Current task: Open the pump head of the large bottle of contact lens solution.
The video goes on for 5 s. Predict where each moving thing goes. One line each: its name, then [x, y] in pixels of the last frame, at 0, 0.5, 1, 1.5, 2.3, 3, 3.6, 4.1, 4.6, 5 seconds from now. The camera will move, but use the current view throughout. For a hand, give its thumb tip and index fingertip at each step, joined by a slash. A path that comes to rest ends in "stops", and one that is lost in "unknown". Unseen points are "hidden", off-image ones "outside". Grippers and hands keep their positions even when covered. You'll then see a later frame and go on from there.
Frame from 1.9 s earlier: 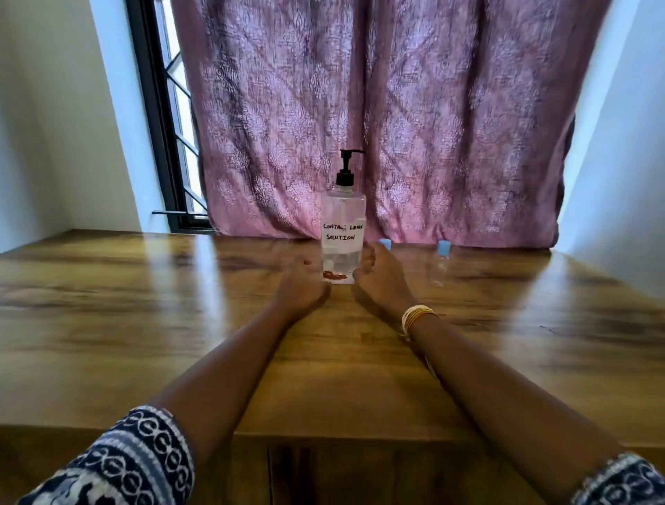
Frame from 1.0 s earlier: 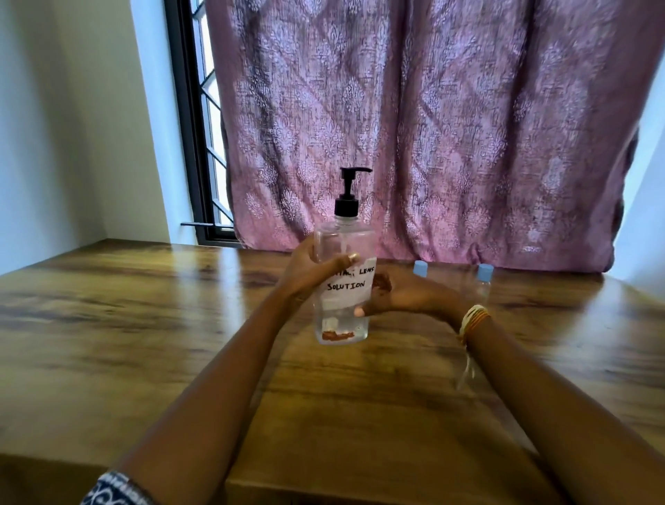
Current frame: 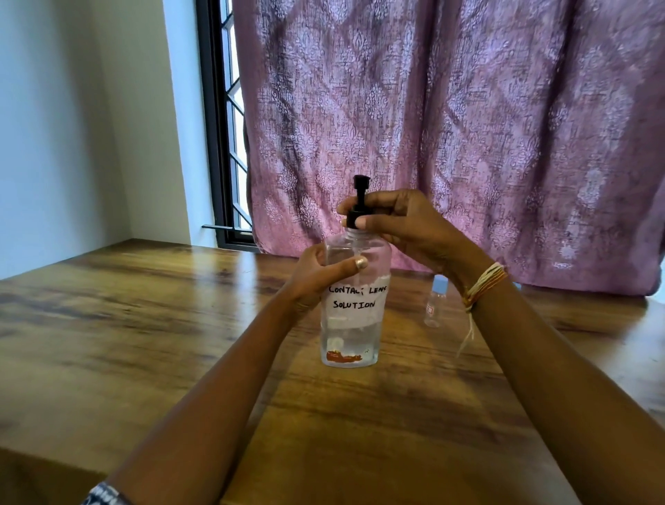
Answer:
black pump head with tube: [359, 207] [360, 207] [363, 203] [364, 202] [364, 202] [364, 199] [431, 62] outside [630, 323] [641, 370]
left hand: [367, 267]/[368, 251] [363, 265]/[364, 248] [367, 266]/[364, 249] [368, 268]/[365, 251] [374, 263]/[363, 234] [357, 246]/[356, 235] [356, 243]/[356, 234] [383, 232]/[364, 177] [476, 345]/[507, 318] [519, 397]/[512, 359]
right hand: [348, 233]/[346, 213] [347, 235]/[349, 202] [347, 214]/[359, 188] [347, 222]/[359, 197] [351, 219]/[360, 198] [351, 221]/[351, 202] [406, 95]/[410, 84] [576, 28]/[593, 19] [601, 297]/[596, 302] [604, 348]/[621, 360]

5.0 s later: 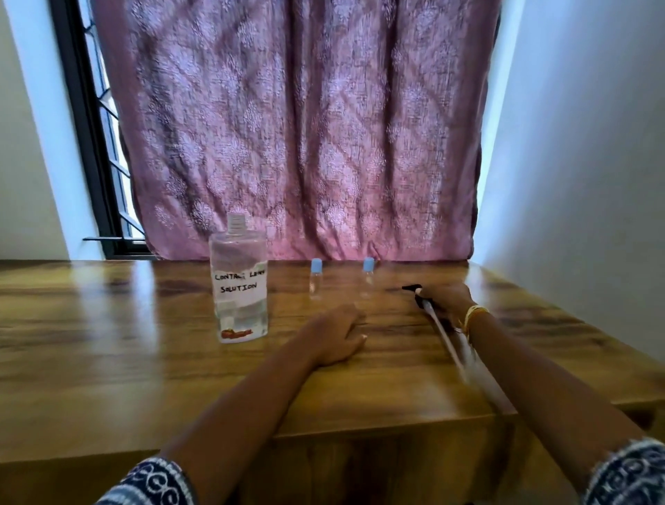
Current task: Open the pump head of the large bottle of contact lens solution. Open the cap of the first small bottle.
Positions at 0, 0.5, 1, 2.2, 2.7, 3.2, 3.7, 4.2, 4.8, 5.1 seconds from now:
black pump head with tube: [424, 299] [412, 291] [423, 294] stops
small clear bottle: [367, 283] [367, 283] [359, 282] [338, 315] [340, 315] [339, 314] [340, 311] [343, 311] [315, 328] [253, 341]
small light blue cap: [369, 264] [369, 264] [361, 265] [339, 292] [339, 289] [339, 291] [365, 274] [381, 300] [376, 304] [373, 307]
left hand: [365, 334]/[364, 310] [355, 330]/[354, 316] [338, 316]/[339, 307] [344, 323]/[343, 311] [345, 323]/[344, 309] [344, 324]/[343, 311] [346, 324]/[343, 310] [352, 325]/[346, 311] [325, 338]/[320, 330] [267, 354]/[263, 343]
right hand: [420, 293]/[428, 298] [407, 279]/[418, 292] [352, 271]/[355, 262] [339, 295]/[327, 275] [331, 300]/[326, 270] [340, 297]/[330, 268] [363, 276]/[363, 274] [376, 309]/[380, 297] [359, 301]/[353, 299] [263, 293]/[275, 268]

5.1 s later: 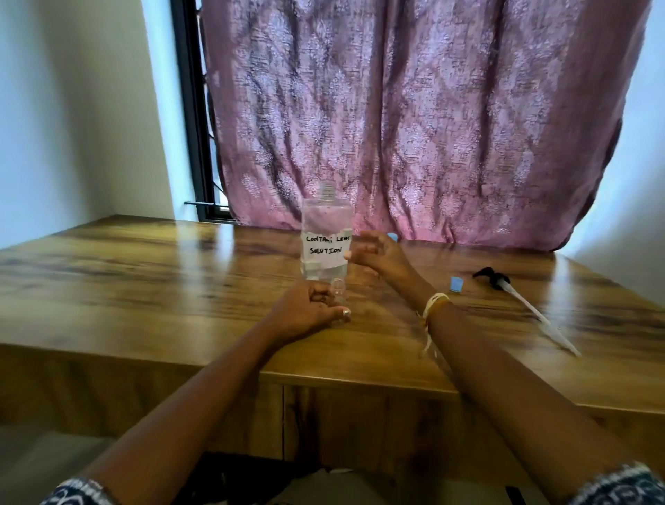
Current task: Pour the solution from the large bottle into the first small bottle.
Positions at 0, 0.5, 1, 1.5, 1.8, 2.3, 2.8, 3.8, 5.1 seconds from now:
large clear labelled solution bottle: [326, 243] [354, 248] [423, 243] [404, 246] [401, 247] [407, 250] stops
small clear bottle: [338, 300] [337, 299] [352, 278] [361, 280] stops
left hand: [349, 313]/[344, 304] [349, 308]/[348, 297] [363, 283]/[360, 281] [368, 269]/[368, 259] [367, 269]/[367, 263] [370, 269]/[371, 261] stops
right hand: [347, 258]/[357, 237] [351, 229]/[362, 216] [403, 232]/[424, 205] [392, 254]/[405, 221] [391, 256]/[398, 227] [386, 260]/[390, 233] [384, 259]/[386, 234] [386, 256]/[387, 232] [386, 253]/[388, 230]

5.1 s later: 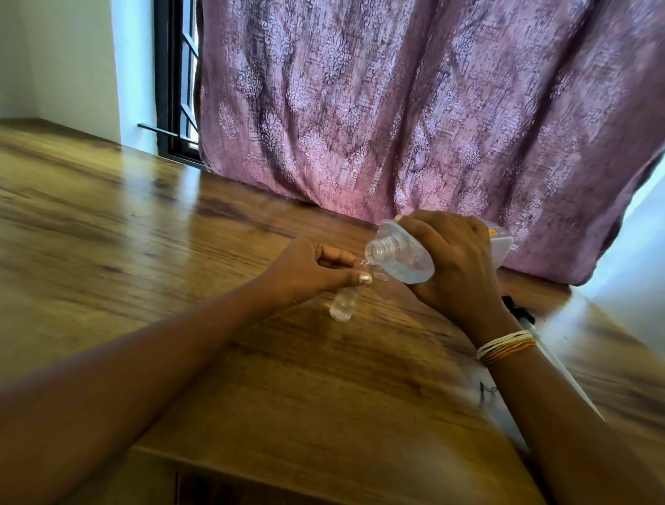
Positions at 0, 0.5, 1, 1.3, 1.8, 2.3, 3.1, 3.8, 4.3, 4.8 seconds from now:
large clear labelled solution bottle: [424, 253] [426, 251] [425, 251] [425, 249] [427, 249] [426, 251] [466, 232] [469, 249] [464, 245] [470, 238]
right hand: [392, 258]/[401, 225] [392, 258]/[402, 224] [390, 257]/[401, 224] [391, 256]/[400, 223] [390, 259]/[402, 224] [388, 259]/[399, 224] [405, 246]/[447, 198] [433, 241]/[461, 215] [437, 277]/[451, 240] [455, 335]/[458, 328]

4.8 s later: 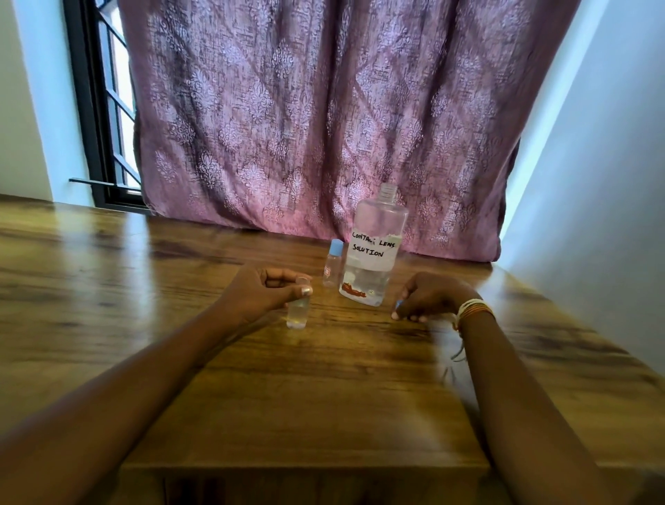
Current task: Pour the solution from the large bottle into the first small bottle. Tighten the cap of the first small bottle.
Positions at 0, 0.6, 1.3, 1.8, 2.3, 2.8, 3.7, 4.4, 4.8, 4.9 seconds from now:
small light blue cap: [400, 306] [329, 262] [306, 277] stops
left hand: [309, 292]/[311, 281] [312, 298]/[312, 288] [309, 307]/[312, 297] [307, 318]/[311, 303] stops
right hand: [395, 321]/[399, 315] [319, 267]/[320, 258] [313, 273]/[301, 260] [312, 281]/[304, 257] [309, 280]/[302, 261] [309, 281]/[307, 245] [308, 286]/[306, 241] [300, 286]/[304, 251] [313, 286]/[303, 257] [311, 285]/[302, 260]

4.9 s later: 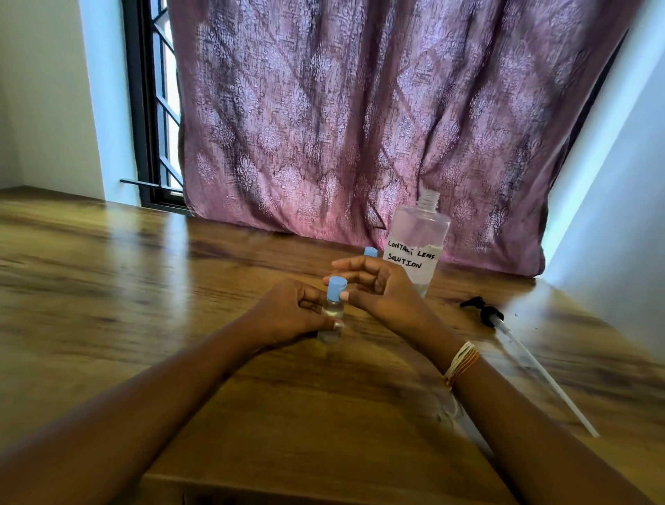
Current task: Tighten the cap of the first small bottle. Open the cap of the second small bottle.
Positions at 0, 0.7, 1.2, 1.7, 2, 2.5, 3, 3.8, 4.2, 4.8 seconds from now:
small clear bottle: [331, 319] [322, 313] [290, 287] [284, 285] [277, 278] [275, 269] stops
small light blue cap: [336, 288] [327, 281] [295, 261] [294, 259] [287, 252] [282, 250] stops
small clear bottle: hidden hidden [364, 276] [362, 278] [356, 275] [320, 296] [319, 307] stops
small light blue cap: [371, 252] [371, 252] [371, 252] [365, 254] [352, 253] [308, 267] [314, 279] [310, 278] [312, 280] [313, 283]
left hand: [338, 328]/[341, 314] [332, 313]/[328, 304] [307, 301]/[280, 275] [299, 296]/[281, 289] [292, 288]/[284, 278] [288, 294]/[270, 290] [323, 307]/[325, 290] [323, 305]/[326, 296] [321, 310]/[328, 297] [326, 311]/[324, 301]
right hand: [342, 295]/[334, 268] [326, 295]/[329, 267] [338, 309]/[339, 294] [342, 279]/[365, 267] [347, 267]/[347, 287] [310, 296]/[317, 303] [319, 329]/[317, 323] [307, 283]/[313, 273] [314, 281]/[315, 268] [324, 288]/[314, 261]

